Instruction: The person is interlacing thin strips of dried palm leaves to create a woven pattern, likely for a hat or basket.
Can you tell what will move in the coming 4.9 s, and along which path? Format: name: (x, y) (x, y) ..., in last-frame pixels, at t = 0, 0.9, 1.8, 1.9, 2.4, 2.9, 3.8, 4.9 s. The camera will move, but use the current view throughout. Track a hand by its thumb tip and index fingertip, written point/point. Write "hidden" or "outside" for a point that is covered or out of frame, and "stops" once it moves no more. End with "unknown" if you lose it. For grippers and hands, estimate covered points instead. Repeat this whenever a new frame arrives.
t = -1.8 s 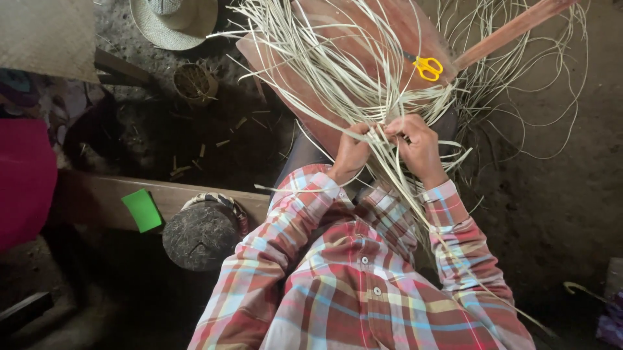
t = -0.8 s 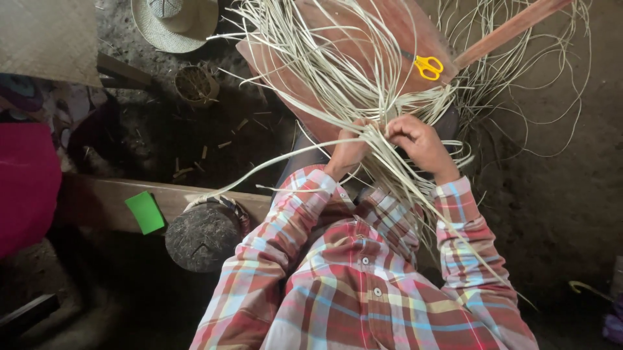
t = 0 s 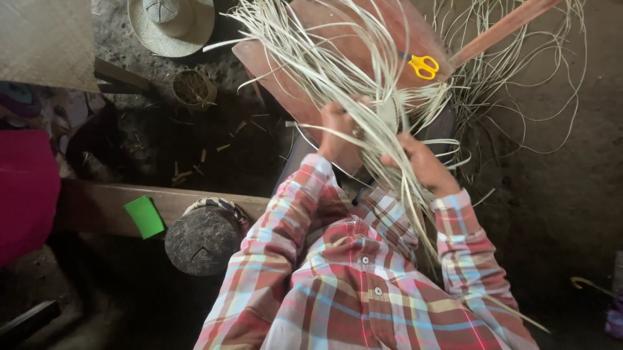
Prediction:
left hand: (363, 104)/(368, 96) (283, 43)/(281, 48) (381, 114)/(380, 110) (382, 117)/(380, 111) (386, 119)/(381, 124) (388, 103)/(386, 111) (369, 131)/(366, 132) (372, 133)/(372, 128)
right hand: (380, 162)/(385, 155) (474, 244)/(457, 248) (384, 110)/(382, 105) (382, 113)/(385, 109) (336, 159)/(341, 159) (393, 126)/(399, 150) (388, 139)/(391, 147) (391, 127)/(381, 127)

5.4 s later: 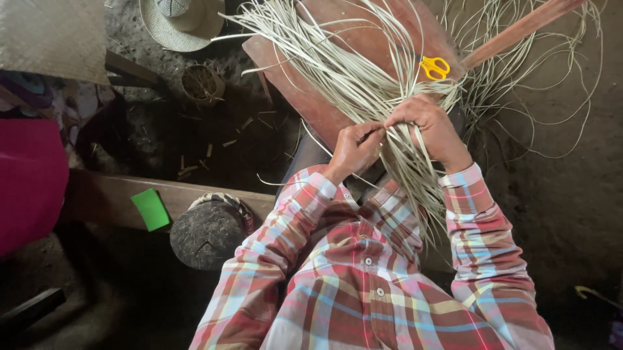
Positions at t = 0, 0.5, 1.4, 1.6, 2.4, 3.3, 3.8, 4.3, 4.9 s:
right hand: (393, 124)/(386, 125) (391, 138)/(393, 135) (394, 125)/(386, 127) (388, 122)/(388, 123) (394, 131)/(385, 133) (388, 137)/(386, 131) (385, 128)/(382, 112) (391, 122)/(383, 122) (392, 124)/(387, 126)

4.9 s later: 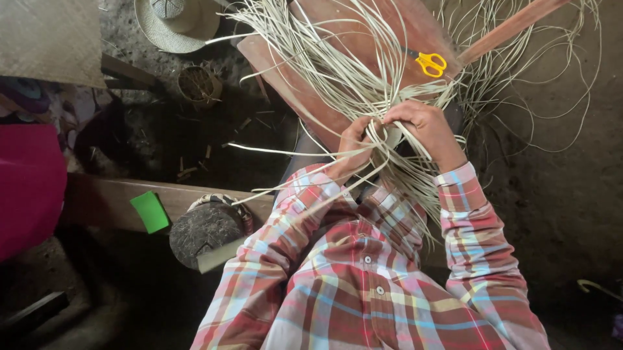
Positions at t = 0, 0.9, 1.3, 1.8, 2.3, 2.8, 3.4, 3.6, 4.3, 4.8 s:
partly woven palm-leaf piece with long loose strips: (387, 117) (387, 116) (388, 116) (388, 116) (390, 116) (388, 116) (389, 114) (390, 115) (388, 120) (400, 111)
left hand: (381, 124)/(382, 123) (382, 124)/(386, 127) (388, 130)/(384, 124) (381, 126)/(381, 123) (392, 127)/(392, 121) (391, 131)/(390, 129) (397, 117)/(393, 114) (391, 123)/(387, 102) (284, 19)/(286, 32) (394, 104)/(389, 114)
right hand: (389, 122)/(384, 124) (388, 130)/(384, 131) (392, 115)/(382, 115) (390, 127)/(387, 128) (387, 119)/(381, 117) (388, 121)/(391, 120) (375, 136)/(390, 117) (384, 132)/(392, 124) (464, 255)/(446, 254) (425, 113)/(421, 103)

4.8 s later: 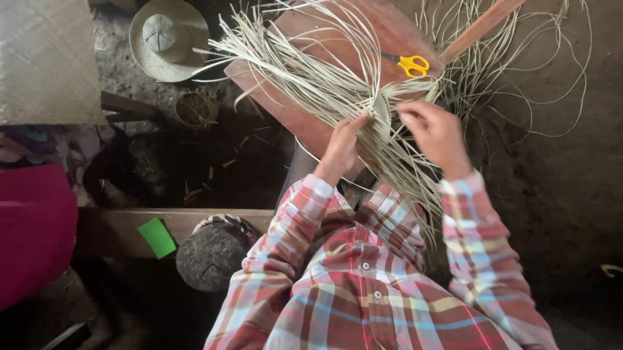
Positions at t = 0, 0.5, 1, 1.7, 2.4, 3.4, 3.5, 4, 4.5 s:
left hand: (373, 110)/(370, 120) (381, 124)/(373, 115) (373, 97)/(373, 108) (361, 123)/(354, 132) (353, 132)/(352, 127) (358, 135)/(359, 128) (361, 133)/(362, 128) (359, 134)/(361, 127) (359, 133)/(356, 135)
right hand: (401, 116)/(396, 107) (375, 114)/(378, 111) (304, 224)/(303, 220) (389, 119)/(387, 138) (388, 128)/(381, 102) (358, 137)/(355, 121) (356, 133)/(355, 123) (369, 140)/(369, 134) (366, 140)/(365, 132)

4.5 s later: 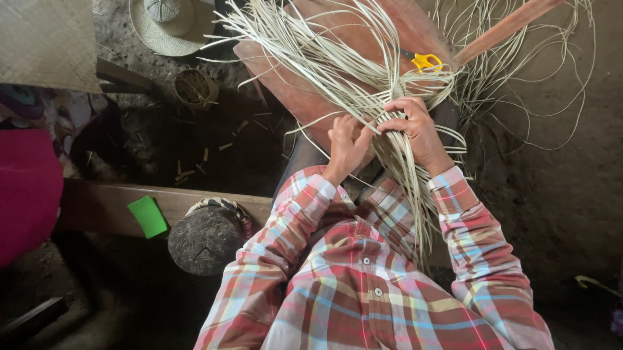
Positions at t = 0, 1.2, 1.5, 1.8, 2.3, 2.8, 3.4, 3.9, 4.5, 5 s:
left hand: (373, 127)/(369, 128) (377, 122)/(380, 123) (377, 127)/(377, 122) (369, 122)/(373, 119) (374, 124)/(377, 120) (369, 121)/(370, 125) (376, 123)/(376, 118) (382, 135)/(378, 118) (373, 117)/(380, 120) (388, 124)/(386, 127)
right hand: (380, 134)/(379, 127) (386, 126)/(383, 121) (374, 120)/(371, 112) (379, 129)/(376, 121) (378, 114)/(367, 113) (380, 123)/(374, 126) (373, 120)/(374, 115) (379, 117)/(374, 118) (381, 128)/(378, 128) (382, 116)/(377, 108)

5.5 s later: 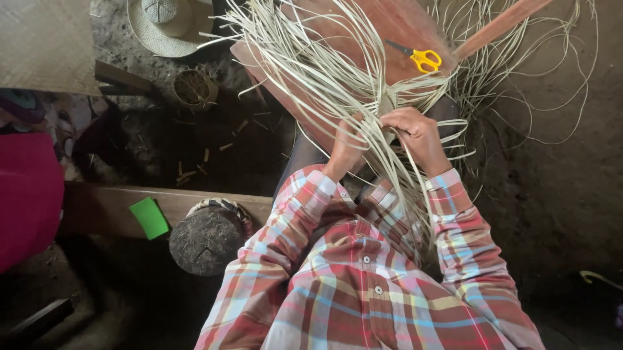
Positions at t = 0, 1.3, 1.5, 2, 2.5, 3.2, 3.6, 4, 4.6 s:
partly woven palm-leaf piece with long loose strips: (381, 112) (382, 113) (382, 118) (382, 122) (386, 113) (396, 115) stops
left hand: (380, 119)/(380, 121) (379, 115)/(380, 109) (358, 87)/(359, 94) (280, 56)/(288, 74) (378, 104)/(379, 108) (383, 119)/(380, 117) (376, 115)/(375, 112) (365, 112)/(363, 111) (377, 120)/(367, 111)
right hand: (385, 126)/(380, 125) (366, 156)/(373, 131) (385, 165)/(381, 156) (474, 184)/(517, 184) (371, 147)/(399, 121) (393, 172)/(394, 142) (377, 162)/(384, 140) (365, 163)/(381, 136) (363, 164)/(381, 135)

